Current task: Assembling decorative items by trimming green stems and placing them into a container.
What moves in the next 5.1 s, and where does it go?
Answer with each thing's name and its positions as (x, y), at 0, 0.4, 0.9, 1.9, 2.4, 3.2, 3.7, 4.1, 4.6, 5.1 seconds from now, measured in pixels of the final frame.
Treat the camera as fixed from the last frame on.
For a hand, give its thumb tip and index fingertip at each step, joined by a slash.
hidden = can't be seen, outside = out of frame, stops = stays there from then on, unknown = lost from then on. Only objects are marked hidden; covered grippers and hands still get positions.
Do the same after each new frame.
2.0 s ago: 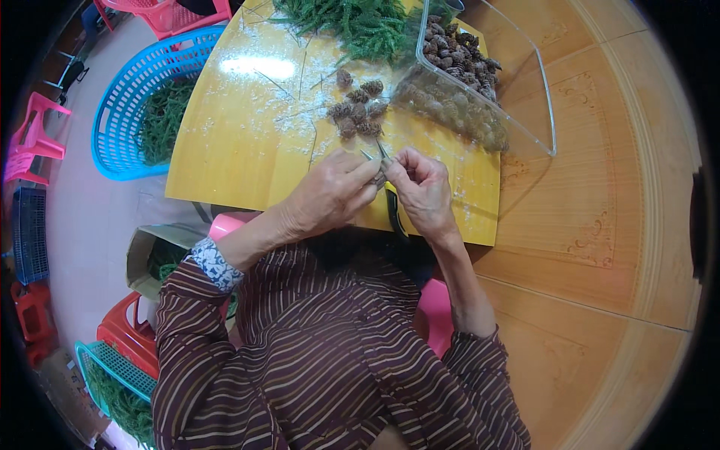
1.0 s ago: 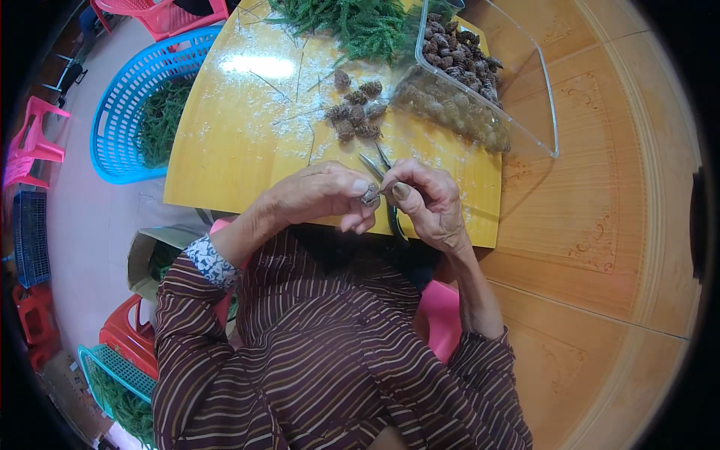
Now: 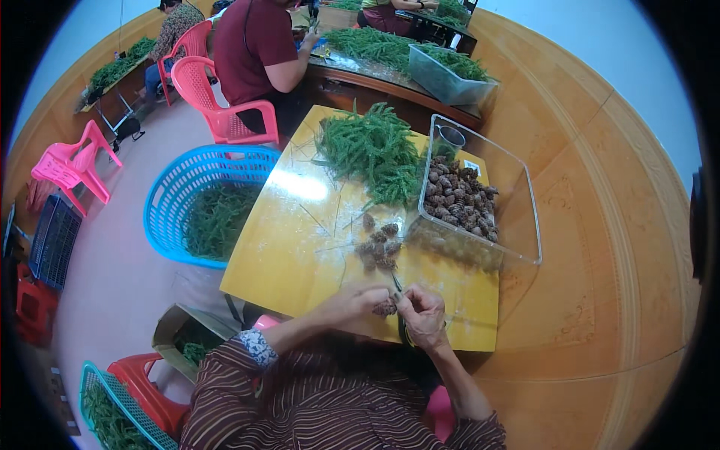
small wired pine cone: (386, 306) (389, 308) (389, 299) (381, 316) (371, 301) (365, 322) (374, 309) (384, 318) (381, 324) (381, 327)
left hand: (386, 295)/(390, 298) (388, 318)/(380, 322) (389, 305)/(383, 313) (387, 306)/(389, 304) (382, 291)/(385, 296) (381, 304)/(383, 309) (377, 290)/(374, 295) (385, 301)/(384, 304) (376, 286)/(375, 296) (381, 300)/(377, 309)
right hand: (398, 296)/(400, 305) (397, 296)/(402, 303) (411, 289)/(395, 293) (396, 301)/(394, 298) (398, 300)/(395, 308) (385, 312)/(394, 321) (405, 298)/(401, 306) (390, 308)/(387, 305) (387, 311)/(389, 311) (387, 317)/(387, 313)

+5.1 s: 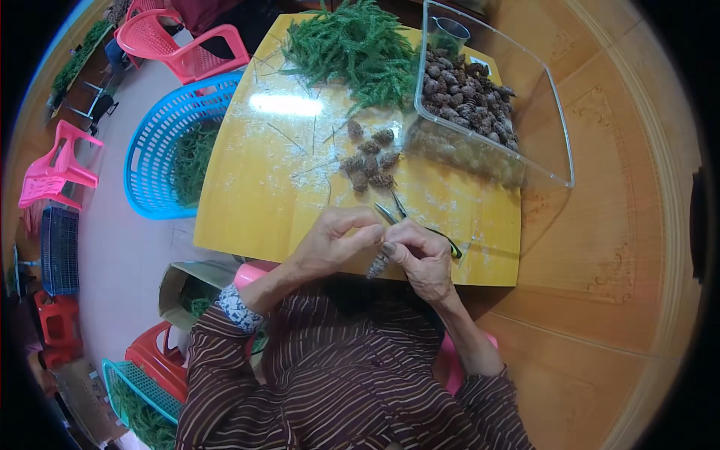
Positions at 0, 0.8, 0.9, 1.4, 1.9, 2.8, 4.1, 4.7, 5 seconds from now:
small wired pine cone: (378, 264) (389, 253) (387, 255) (387, 255) (411, 244) hidden (392, 232) (387, 242) hidden
green pine sprig: hidden hidden hidden hidden (372, 163) (398, 210) (400, 223) (399, 233) (397, 237)
left hand: (375, 229)/(372, 241) (358, 132)/(364, 117) (359, 119)/(364, 105) (347, 52)/(349, 53) (344, 122)/(356, 125) (385, 199)/(395, 200) (390, 219)/(391, 226) (393, 227)/(393, 230) (392, 234)/(393, 238)
right hand: (385, 251)/(385, 246) (397, 238)/(398, 242) (395, 239)/(397, 242) (395, 238)/(396, 242) (420, 225)/(415, 226) (387, 249)/(386, 245) (417, 232)/(421, 230) (411, 236)/(416, 233) (409, 238)/(414, 232)

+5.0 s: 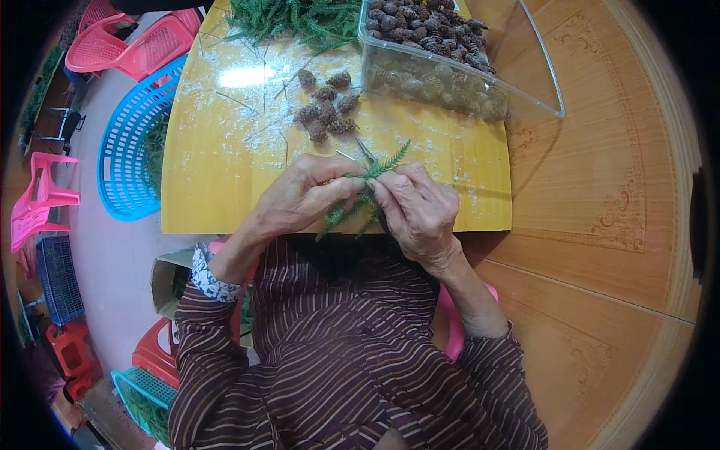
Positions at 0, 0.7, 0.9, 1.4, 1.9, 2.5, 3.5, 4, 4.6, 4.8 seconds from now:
green pine sprig: (364, 187) (365, 185) (363, 186) (359, 221) (348, 211) (344, 210) (338, 219) (342, 226) (346, 243) (349, 235)
left hand: (357, 184)/(361, 189) (361, 179)/(366, 175) (356, 178)/(365, 173) (353, 172)/(369, 183) (353, 176)/(364, 181) (349, 180)/(359, 185) (344, 175)/(354, 181) (354, 193)/(351, 193) (362, 204)/(371, 193) (358, 195)/(368, 179)
right hand: (378, 186)/(382, 178) (381, 188)/(373, 176) (381, 189)/(375, 179) (383, 194)/(373, 183) (372, 204)/(361, 192) (370, 195)/(362, 176) (366, 202)/(358, 186) (371, 202)/(370, 198) (364, 213)/(360, 203) (363, 205)/(360, 195)

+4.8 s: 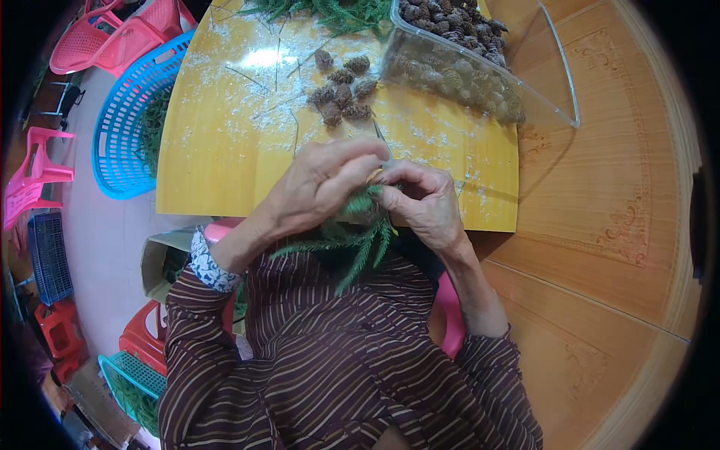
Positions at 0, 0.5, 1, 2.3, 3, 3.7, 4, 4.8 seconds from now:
small wired pine cone: hidden hidden hidden (344, 250) (353, 228) (346, 217) (342, 192) hidden
green pine sprig: (358, 225) (367, 219) (348, 243) (341, 261) (355, 238) (340, 231) (344, 210) (343, 206)
yellow and black pliers: (385, 164) (385, 164) (385, 164) (385, 164) (388, 164) (393, 175) (405, 172) (393, 216)
left hand: (372, 185)/(383, 168) (368, 200)/(372, 190) (359, 231)/(356, 226) (351, 230)/(349, 225) (358, 207)/(361, 209) (347, 193)/(348, 200) (339, 175)/(342, 177) (343, 186)/(345, 171)
right hand: (374, 195)/(371, 185) (382, 189)/(381, 178) (374, 219)/(376, 211) (365, 220)/(372, 216) (411, 183)/(418, 168) (413, 205)/(424, 164) (412, 191)/(432, 178) (388, 246)/(394, 228)

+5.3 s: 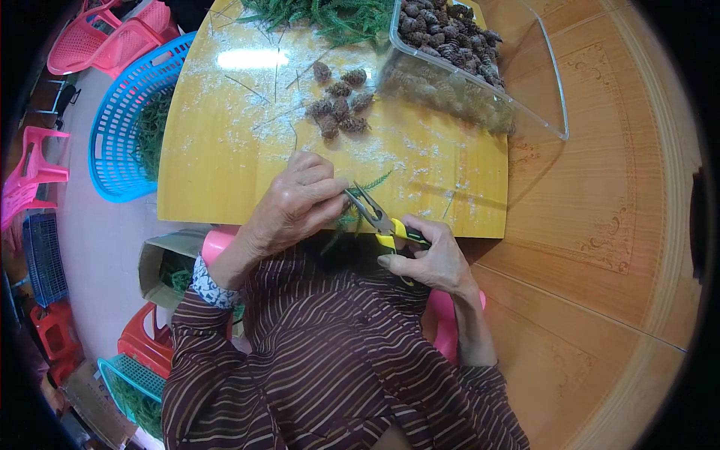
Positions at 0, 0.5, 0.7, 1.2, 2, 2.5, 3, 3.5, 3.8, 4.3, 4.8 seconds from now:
small wired pine cone: hidden hidden hidden (343, 230) hidden hidden (340, 244) (342, 239) (344, 236) (346, 232) (332, 252)
green pine sprig: (347, 214) (346, 214) (340, 222) (343, 244) (342, 249) (328, 262) (327, 259) (336, 250) (339, 249) (341, 249) (316, 266)
yellow and black pliers: (388, 229) (385, 231) (404, 201) (396, 189) (382, 179) stops
left hand: (338, 200)/(343, 187) (340, 200)/(343, 189) (339, 196)/(339, 190) (345, 218)/(348, 214) (346, 222)/(352, 214) (342, 228)/(344, 229) (341, 227)/(344, 225) (344, 221)/(348, 220) (346, 219)/(348, 216) (343, 220)/(349, 215) (331, 235)/(342, 234)
right hand: (385, 262)/(388, 240) (383, 258)/(385, 241) (400, 221)/(411, 218) (399, 189)/(408, 182) (364, 216)/(364, 209) (361, 223)/(358, 211) (362, 214)/(355, 201) (360, 217)/(361, 207) (357, 204)/(360, 199) (357, 196)/(360, 207) (350, 218)/(340, 201)

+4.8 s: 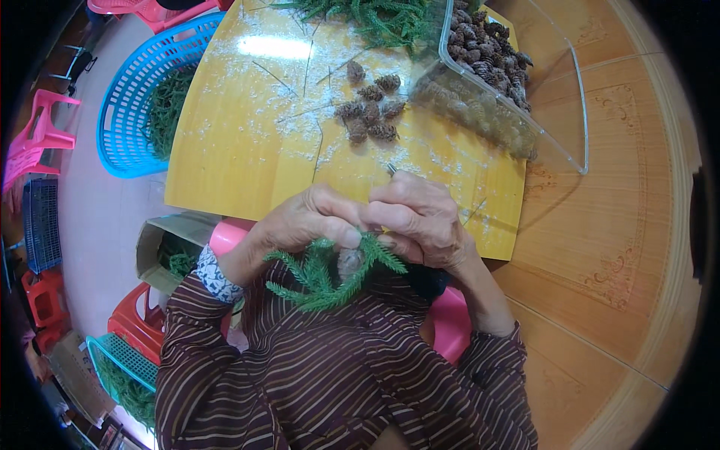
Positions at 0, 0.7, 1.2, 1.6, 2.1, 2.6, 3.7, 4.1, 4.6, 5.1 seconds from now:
small wired pine cone: (350, 261) (366, 238) (353, 253) (371, 240) (373, 238) (367, 223) (360, 208) (360, 209) (354, 210) hidden
green pine sprig: (332, 273) (360, 251) (336, 268) (364, 254) (368, 254) (367, 241) (360, 228) (359, 228) (353, 229) (351, 232)
yellow and black pliers: (399, 180) (399, 180) (399, 180) (399, 180) (399, 180) (417, 211) (417, 209) (417, 211) (413, 227) (406, 248)
left hand: (349, 243)/(360, 243) (367, 228)/(372, 219) (355, 233)/(371, 233) (367, 236)/(373, 225) (370, 227)/(374, 220) (364, 216)/(369, 211) (357, 200)/(363, 195) (357, 200)/(363, 195) (349, 204)/(357, 191) (341, 205)/(353, 187)
right hand: (373, 229)/(366, 211) (389, 194)/(387, 209) (374, 222)/(383, 213) (381, 216)/(390, 217) (435, 247)/(457, 210) (427, 244)/(434, 206) (403, 224)/(439, 215) (409, 223)/(439, 218) (402, 241)/(425, 234) (402, 267)/(405, 266)

